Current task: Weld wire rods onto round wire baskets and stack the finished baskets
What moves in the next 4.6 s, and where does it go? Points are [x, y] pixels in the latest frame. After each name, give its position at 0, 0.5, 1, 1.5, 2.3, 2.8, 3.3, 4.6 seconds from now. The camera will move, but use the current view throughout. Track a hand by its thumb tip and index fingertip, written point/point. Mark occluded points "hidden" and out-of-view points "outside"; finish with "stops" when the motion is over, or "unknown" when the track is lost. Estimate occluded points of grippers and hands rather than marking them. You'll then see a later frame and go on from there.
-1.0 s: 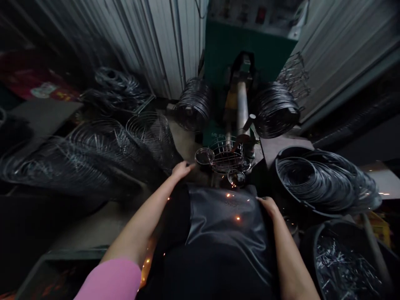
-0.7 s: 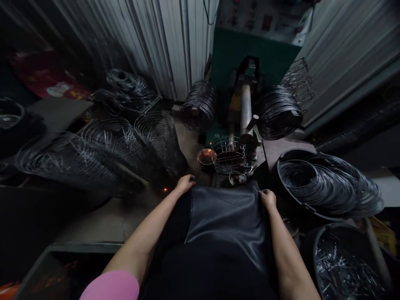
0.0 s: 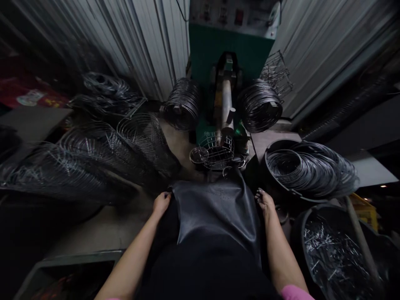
round wire basket: [217, 152] [217, 152] [217, 152] [217, 152] [217, 152] [217, 152] [217, 153] [218, 166]
bunch of short wire rods: [259, 197] [255, 187] hidden hidden [257, 188] [249, 193] [253, 194] [222, 172]
left hand: [170, 194]/[172, 195] [172, 187]/[172, 190] [174, 182]/[177, 178] [170, 180]/[171, 177] [169, 175]/[162, 169] [191, 213]/[194, 199] [208, 155]/[199, 141] [214, 175]/[212, 152]

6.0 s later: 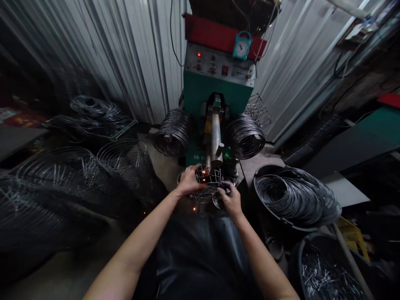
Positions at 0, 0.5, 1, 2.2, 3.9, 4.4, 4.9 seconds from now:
round wire basket: [207, 184] [205, 180] hidden [207, 196] [204, 180] [204, 181] [201, 197]
bunch of short wire rods: [224, 189] [235, 218] [245, 213] [213, 203] [225, 200] [220, 204] [227, 221]
right hand: [219, 189]/[219, 185] [233, 216]/[232, 214] [246, 208]/[246, 209] [210, 202]/[205, 200] [224, 193]/[225, 190] [222, 192]/[223, 195] [225, 223]/[223, 218]

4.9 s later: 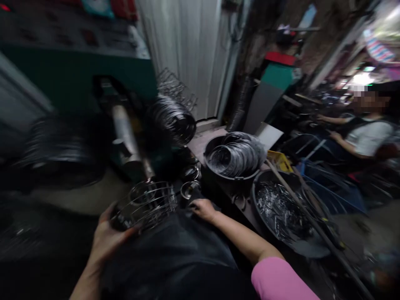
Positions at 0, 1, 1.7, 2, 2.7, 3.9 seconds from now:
round wire basket: [148, 206] [155, 203] [154, 202] [157, 199] [154, 196] [151, 191]
bunch of short wire rods: [193, 206] [164, 198] [160, 205] [161, 204] [162, 203] [161, 185]
left hand: [142, 218]/[121, 199] [155, 211]/[142, 189] [154, 210]/[144, 192] [153, 208]/[142, 188] [151, 209]/[140, 185] [149, 191]/[134, 172]
right hand: [192, 209]/[188, 206] [161, 201]/[161, 201] [157, 209]/[153, 208] [162, 212]/[154, 207] [159, 206]/[154, 207] [156, 188]/[150, 186]

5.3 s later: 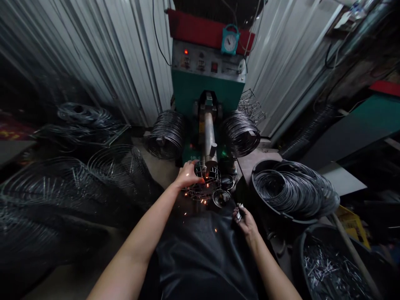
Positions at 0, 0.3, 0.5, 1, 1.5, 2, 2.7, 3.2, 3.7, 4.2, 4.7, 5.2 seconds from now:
round wire basket: [202, 181] [200, 181] [198, 182] [202, 198] [204, 197] [205, 190] [201, 184] [202, 181] [196, 181] [201, 196] [204, 198] [204, 193]
bunch of short wire rods: [239, 214] [245, 219] [237, 223] [211, 197] [212, 204] [211, 198] [212, 183] [226, 207] [237, 211] [222, 207] [210, 205] [209, 201]
right hand: [237, 204]/[238, 205] [238, 216]/[237, 214] [233, 221]/[231, 221] [209, 203]/[205, 198] [207, 207]/[201, 201] [208, 198]/[202, 195] [208, 185]/[205, 179] [224, 201]/[224, 198] [233, 203]/[232, 201] [220, 209]/[215, 206] [207, 205]/[199, 203] [207, 203]/[199, 200]

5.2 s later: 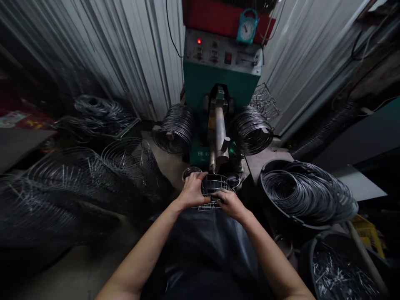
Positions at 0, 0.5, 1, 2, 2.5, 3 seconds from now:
round wire basket: [213, 190] [211, 185] [212, 180] [211, 178] [207, 175] [212, 174]
bunch of short wire rods: [217, 198] [218, 190] [230, 189] [243, 204] hidden hidden
left hand: [208, 198]/[208, 173] [212, 189]/[210, 168] [212, 180]/[205, 160] [196, 172]/[188, 162] [204, 154]/[201, 158] [189, 169]/[193, 166]
right hand: [215, 200]/[207, 197] [215, 189]/[210, 188] [225, 187]/[223, 183] [242, 193]/[239, 193] unknown

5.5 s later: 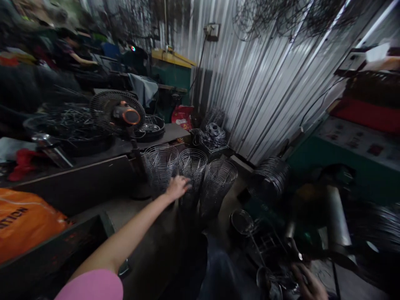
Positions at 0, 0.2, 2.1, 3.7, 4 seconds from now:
round wire basket: [267, 247] [260, 260] outside outside outside
small wire ring: hidden hidden [255, 188] [212, 277] [213, 288]
left hand: [190, 186]/[190, 181] [219, 222]/[220, 207] [256, 208]/[260, 201] outside/[241, 280] outside/[236, 279]

